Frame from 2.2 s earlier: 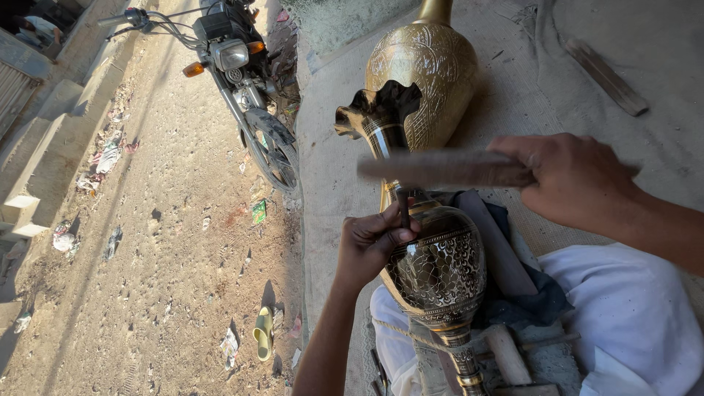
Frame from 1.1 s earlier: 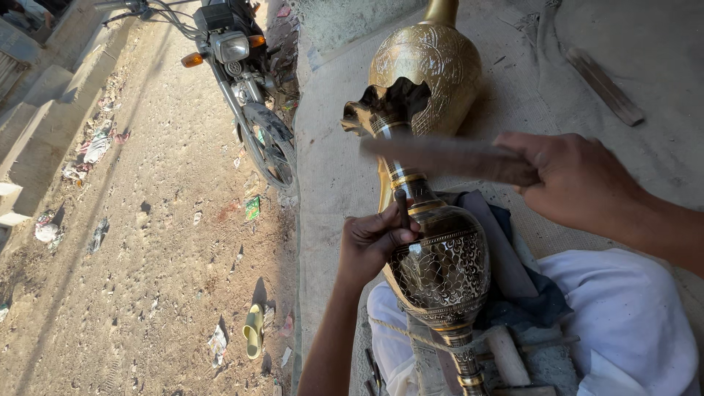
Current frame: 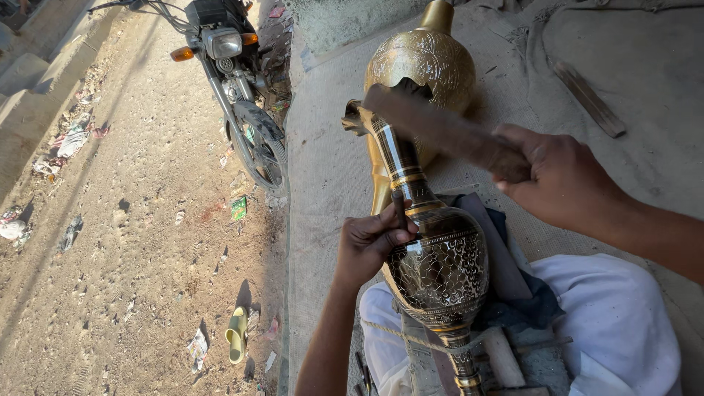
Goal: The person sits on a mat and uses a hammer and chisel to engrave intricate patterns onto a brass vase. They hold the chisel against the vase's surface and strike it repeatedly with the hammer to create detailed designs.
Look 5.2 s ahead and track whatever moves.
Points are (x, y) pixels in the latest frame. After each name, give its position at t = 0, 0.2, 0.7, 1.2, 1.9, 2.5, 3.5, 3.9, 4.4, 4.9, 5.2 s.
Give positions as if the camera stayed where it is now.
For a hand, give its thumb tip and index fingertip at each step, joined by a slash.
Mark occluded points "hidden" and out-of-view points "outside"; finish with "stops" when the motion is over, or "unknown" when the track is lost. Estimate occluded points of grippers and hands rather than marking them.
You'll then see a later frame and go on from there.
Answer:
flat wooden mallet stick: (468, 140) (470, 134) (479, 166) (488, 164) (472, 172) (451, 124) (634, 306) (622, 302) outside (641, 273) (620, 206)
small metal chisel: (400, 212) (396, 214) (394, 218) (391, 214) (387, 222) (380, 222) hidden hidden (327, 286) (418, 237) (446, 238)
left hand: (405, 231)/(406, 208) (405, 234)/(403, 207) (402, 235)/(400, 208) (400, 236)/(398, 207) (396, 238)/(395, 216) (391, 239)/(391, 226) (559, 386)/(584, 377) (466, 294)/(490, 272) (341, 297)/(324, 274) (432, 254)/(418, 224) (442, 260)/(446, 232)
right hand: (510, 184)/(494, 168) (505, 182)/(490, 152) (505, 181)/(486, 162) (511, 169)/(480, 144) (485, 172)/(467, 154) (488, 175)/(474, 153) (596, 317)/(608, 308) (591, 316)/(606, 300) (689, 254)/(699, 248) (610, 284)/(620, 264) (573, 260)/(596, 215)

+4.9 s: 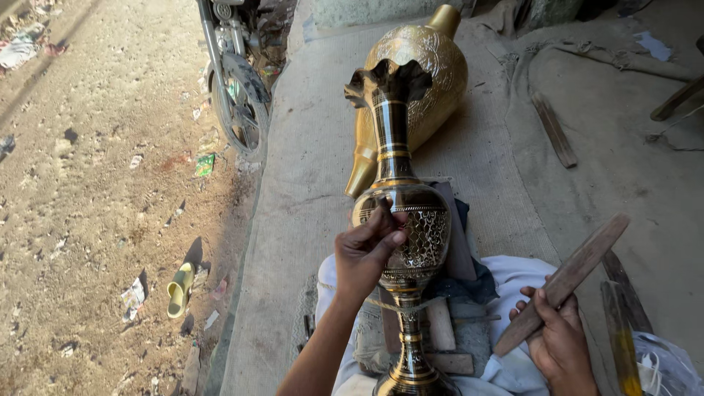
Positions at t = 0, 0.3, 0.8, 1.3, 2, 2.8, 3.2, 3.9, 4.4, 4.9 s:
flat wooden mallet stick: (562, 285) (559, 222) (491, 170) (474, 209) (474, 205) (501, 150) (463, 196) (467, 200) (487, 191) (513, 167)
small metal chisel: (387, 218) (413, 222) (413, 223) (412, 228) (415, 225) (419, 221) (421, 220) (425, 225) (430, 218) (434, 218)
left hand: (396, 235)/(390, 206) (404, 242)/(414, 215) (402, 241)/(412, 214) (403, 241)/(414, 214) (404, 241)/(412, 218) (405, 239)/(416, 215) (406, 241)/(418, 212) (412, 240)/(423, 211) (416, 240)/(425, 211) (415, 238)/(431, 207)
right hand: (536, 290)/(547, 276) (513, 262)/(539, 226) (499, 219)/(485, 183) (512, 221)/(493, 191) (502, 207)/(484, 185) (495, 202)/(497, 175) (501, 204)/(490, 181) (503, 214)/(496, 188) (501, 215)/(498, 199) (505, 215)/(510, 194)

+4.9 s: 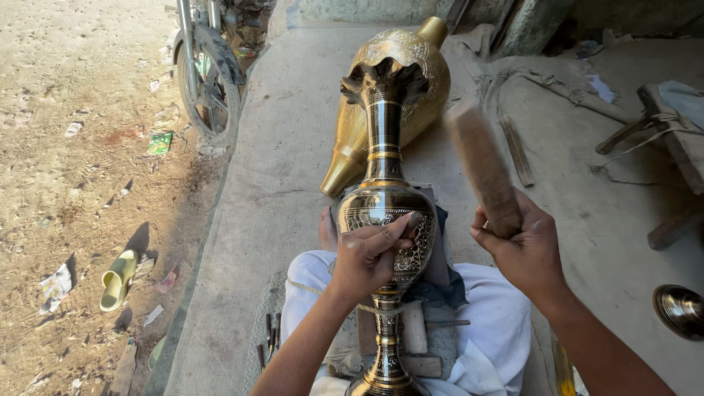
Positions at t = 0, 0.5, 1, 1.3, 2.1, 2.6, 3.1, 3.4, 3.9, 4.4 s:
flat wooden mallet stick: (489, 181) (481, 192) (458, 216) (463, 209) (475, 216) (498, 216) (561, 194) (492, 229) (490, 235) (514, 249)
small metal chisel: (412, 223) (415, 223) (414, 229) (417, 228) (430, 230) (430, 233) (435, 231) (438, 232) (435, 233) (422, 236)
left hand: (391, 242)/(412, 213) (395, 242)/(413, 217) (391, 245)/(415, 215) (393, 249)/(417, 217) (398, 243)/(434, 219) (396, 247)/(430, 223) (398, 245)/(438, 220) (402, 247)/(438, 222) (401, 246)/(439, 224) (393, 246)/(425, 227)
right hand: (478, 227)/(484, 207) (487, 233)/(480, 206) (482, 229)/(480, 207) (483, 224)/(489, 204) (493, 248)/(493, 229) (492, 240)/(500, 213) (493, 241)/(506, 223) (498, 244)/(506, 225) (500, 257)/(513, 239) (494, 271)/(507, 255)

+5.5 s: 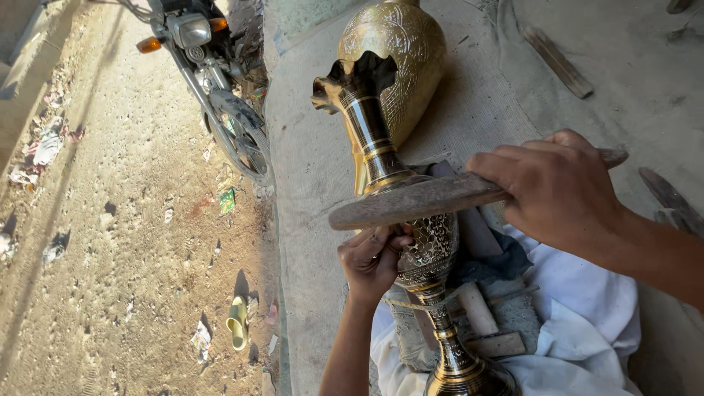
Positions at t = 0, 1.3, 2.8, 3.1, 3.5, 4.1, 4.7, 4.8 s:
flat wooden mallet stick: (468, 190) (455, 172) (440, 198) (458, 166) (449, 198) (462, 212) (467, 192) (467, 213)
right hand: (497, 185)/(478, 160) (475, 195)/(470, 178) (475, 202)/(468, 178) (475, 195)/(475, 179) (483, 206)/(480, 186) (493, 214)/(485, 185) (500, 217)/(483, 193) (506, 218)/(486, 191)

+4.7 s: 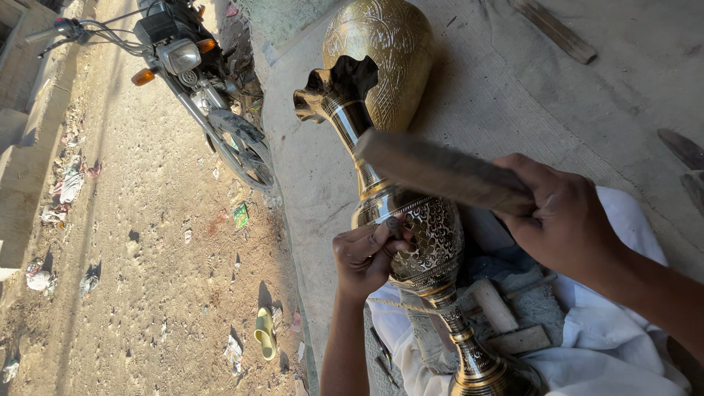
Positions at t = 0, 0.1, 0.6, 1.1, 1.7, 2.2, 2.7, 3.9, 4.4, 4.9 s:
flat wooden mallet stick: (471, 181) (473, 204) (467, 193) (470, 180) (532, 109) (469, 159) (461, 182) (454, 177) (440, 150) (461, 137)
small metal chisel: (395, 228) (396, 232) (397, 226) (398, 225) (403, 221) (402, 218) (386, 213) (386, 229) (401, 220) (415, 210)
left hand: (392, 233)/(397, 224) (392, 233)/(395, 224) (393, 233)/(400, 222) (395, 233)/(399, 220) (399, 230)/(405, 215) (400, 230)/(404, 213) (393, 229)/(387, 204) (394, 236)/(387, 221) (408, 232)/(395, 212) (419, 223)/(406, 202)
right hand: (508, 204)/(487, 181) (515, 204)/(489, 179) (502, 199)/(493, 178) (499, 194)/(498, 174) (489, 181)/(494, 159) (477, 187)/(476, 163) (502, 205)/(494, 176) (495, 180)/(465, 148) (476, 150)/(472, 134) (499, 147)/(487, 124)

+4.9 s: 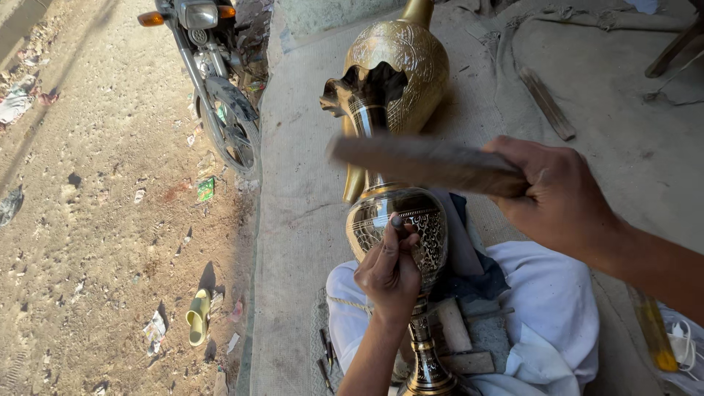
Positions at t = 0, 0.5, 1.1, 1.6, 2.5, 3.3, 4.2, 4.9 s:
flat wooden mallet stick: (460, 169) (468, 198) (506, 164) (548, 114) (477, 185) (495, 159) (472, 222) (469, 198)
small metal chisel: (399, 224) (411, 226) (429, 215) (435, 211) (430, 216) (417, 220) (407, 213) (397, 212)
left hand: (398, 238)/(395, 215) (404, 246)/(403, 213) (419, 242)/(419, 205) (426, 237)/(426, 203) (422, 240)/(424, 203) (411, 242)/(415, 210) (398, 233)/(408, 200) (390, 230)/(401, 201)
right hand: (490, 188)/(485, 165) (519, 205)/(495, 173) (522, 198)/(514, 175) (512, 182)/(509, 159) (523, 196)/(505, 170) (501, 204)/(491, 165) (500, 241)/(488, 204) (499, 216)/(484, 188)

